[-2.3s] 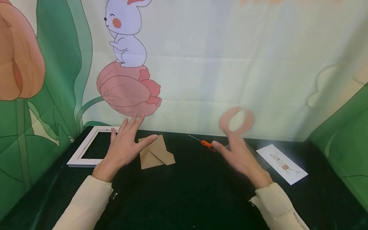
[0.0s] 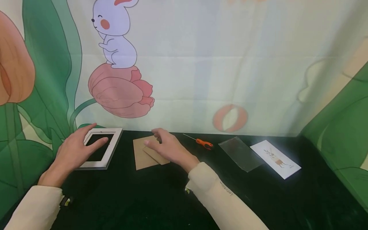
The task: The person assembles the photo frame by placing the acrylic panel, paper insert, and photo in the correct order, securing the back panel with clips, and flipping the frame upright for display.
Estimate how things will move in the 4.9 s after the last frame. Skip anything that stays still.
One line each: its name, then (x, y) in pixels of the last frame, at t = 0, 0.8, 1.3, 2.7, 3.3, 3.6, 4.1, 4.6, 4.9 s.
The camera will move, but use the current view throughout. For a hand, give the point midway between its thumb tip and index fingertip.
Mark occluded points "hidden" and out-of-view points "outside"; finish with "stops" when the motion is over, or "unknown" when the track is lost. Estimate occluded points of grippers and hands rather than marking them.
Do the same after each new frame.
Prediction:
white photo frame: (94, 148) (94, 148) (94, 148) (95, 148) (94, 148) (92, 147) (92, 140) (99, 135) (105, 134)
left hand: (108, 129) (93, 131) (85, 137) (81, 152) (81, 153) (79, 154) (81, 145) (87, 138) (92, 136)
right hand: (153, 134) (144, 136) (131, 142) (115, 153) (116, 153) (116, 153) (119, 147) (127, 138) (133, 136)

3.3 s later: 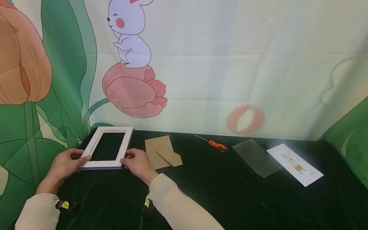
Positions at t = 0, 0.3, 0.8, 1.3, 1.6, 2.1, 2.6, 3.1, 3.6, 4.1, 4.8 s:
white photo frame: (107, 148) (105, 146) (106, 140) (113, 135) (119, 134) (128, 133) (139, 136) (153, 136) (169, 135) (186, 139) (203, 150)
left hand: (94, 152) (93, 153) (95, 144) (100, 138) (105, 136) (113, 135) (123, 137) (135, 138) (151, 135) (167, 138) (182, 148)
right hand: (128, 153) (128, 153) (131, 147) (139, 139) (145, 136) (154, 135) (164, 137) (177, 137) (191, 136) (207, 139) (223, 147)

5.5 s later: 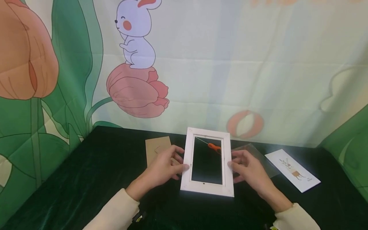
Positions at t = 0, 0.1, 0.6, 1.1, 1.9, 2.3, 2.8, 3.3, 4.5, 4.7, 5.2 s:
white photo frame: (208, 160) (208, 162) (209, 168) (209, 172) (208, 178) (208, 180) stops
left hand: (187, 157) (187, 157) (188, 163) (189, 166) (188, 168) stops
right hand: (226, 155) (226, 155) (227, 160) (227, 164) (226, 166) (226, 167) (225, 169) (225, 170) (225, 170) (225, 170) (228, 166)

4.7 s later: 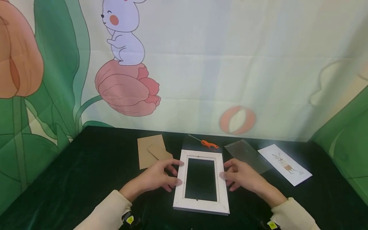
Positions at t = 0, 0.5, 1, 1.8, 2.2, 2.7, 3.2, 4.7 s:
right hand: (219, 167) (221, 163) (231, 153) (244, 143) (246, 143) (252, 143) (254, 145) (255, 152)

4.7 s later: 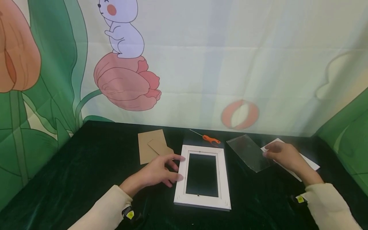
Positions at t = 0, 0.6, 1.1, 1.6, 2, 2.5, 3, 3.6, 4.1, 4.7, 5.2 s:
clear acrylic panel: (250, 153) (250, 153) (249, 153) (251, 152) (252, 151) (254, 147) (253, 142) (244, 138) (237, 139) (226, 144) (217, 149)
right hand: (258, 148) (257, 150) (256, 152) (257, 152) (262, 148) (261, 144) (260, 141) (253, 141) (247, 141) (237, 145) (228, 149)

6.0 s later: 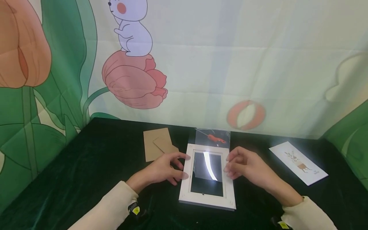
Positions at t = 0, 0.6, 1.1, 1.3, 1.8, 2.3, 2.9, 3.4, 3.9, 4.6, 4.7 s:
clear acrylic panel: (212, 155) (210, 156) (209, 158) (209, 159) (209, 162) (208, 167) (208, 170) stops
right hand: (223, 159) (221, 161) (220, 162) (220, 163) (220, 165) (221, 169) (220, 169) (220, 170) (219, 172) (218, 165) (218, 163)

